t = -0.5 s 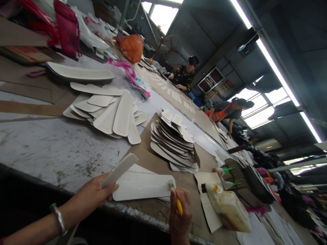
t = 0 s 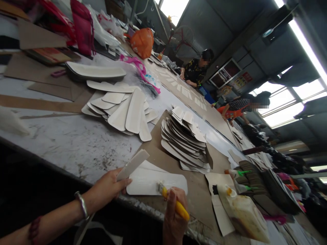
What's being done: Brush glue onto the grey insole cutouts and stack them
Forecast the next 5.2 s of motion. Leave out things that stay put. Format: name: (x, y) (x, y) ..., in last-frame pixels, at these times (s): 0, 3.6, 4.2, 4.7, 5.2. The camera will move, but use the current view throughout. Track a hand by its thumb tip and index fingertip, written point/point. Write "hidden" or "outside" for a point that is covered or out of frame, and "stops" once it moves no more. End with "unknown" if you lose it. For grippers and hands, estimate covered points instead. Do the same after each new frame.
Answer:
yellow-handled glue brush: (174, 201) hidden (148, 179) stops
bunch of long pale strips: (132, 166) hidden (128, 163) (124, 157) (123, 159)

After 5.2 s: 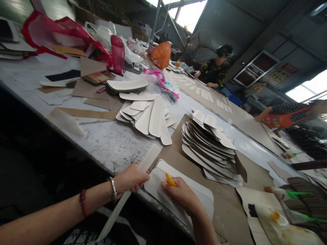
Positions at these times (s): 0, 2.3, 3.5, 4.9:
yellow-handled glue brush: (170, 180) (213, 214) (212, 207) hidden
bunch of long pale strips: (148, 161) (152, 165) (154, 166) (139, 155)
grey insole cutout: (171, 195) (175, 196) (176, 194) (181, 197)
single pale strip: hidden (174, 193) (175, 189) (181, 194)
left hand: (148, 179)/(146, 179) (158, 180)/(147, 182) (159, 180)/(146, 183) (146, 168)/(144, 169)
right hand: (163, 184)/(169, 192) (206, 211)/(207, 220) (210, 208)/(211, 213) unknown

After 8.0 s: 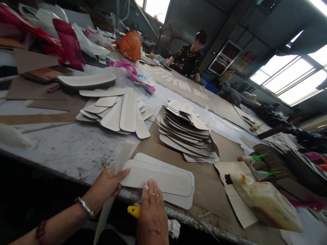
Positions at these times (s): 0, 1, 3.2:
yellow-handled glue brush: (141, 214) (134, 229) (225, 240)
bunch of long pale strips: (123, 157) (121, 158) (120, 170)
grey insole cutout: (156, 178) (155, 181) (116, 98)
single pale strip: (156, 179) (155, 181) (116, 98)
left hand: (134, 169)/(125, 177) (131, 168)/(126, 177) (135, 181)/(122, 196)
right hand: (146, 199)/(144, 185) (136, 211)/(128, 194) (233, 210)/(217, 209)

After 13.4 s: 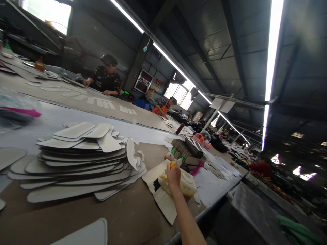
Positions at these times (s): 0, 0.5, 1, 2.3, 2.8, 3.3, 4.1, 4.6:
yellow-handled glue brush: (171, 166) (169, 166) outside outside outside outside outside outside
right hand: (167, 163)/(169, 163) (169, 164)/(167, 165) outside (98, 243)/(112, 236) outside outside outside outside

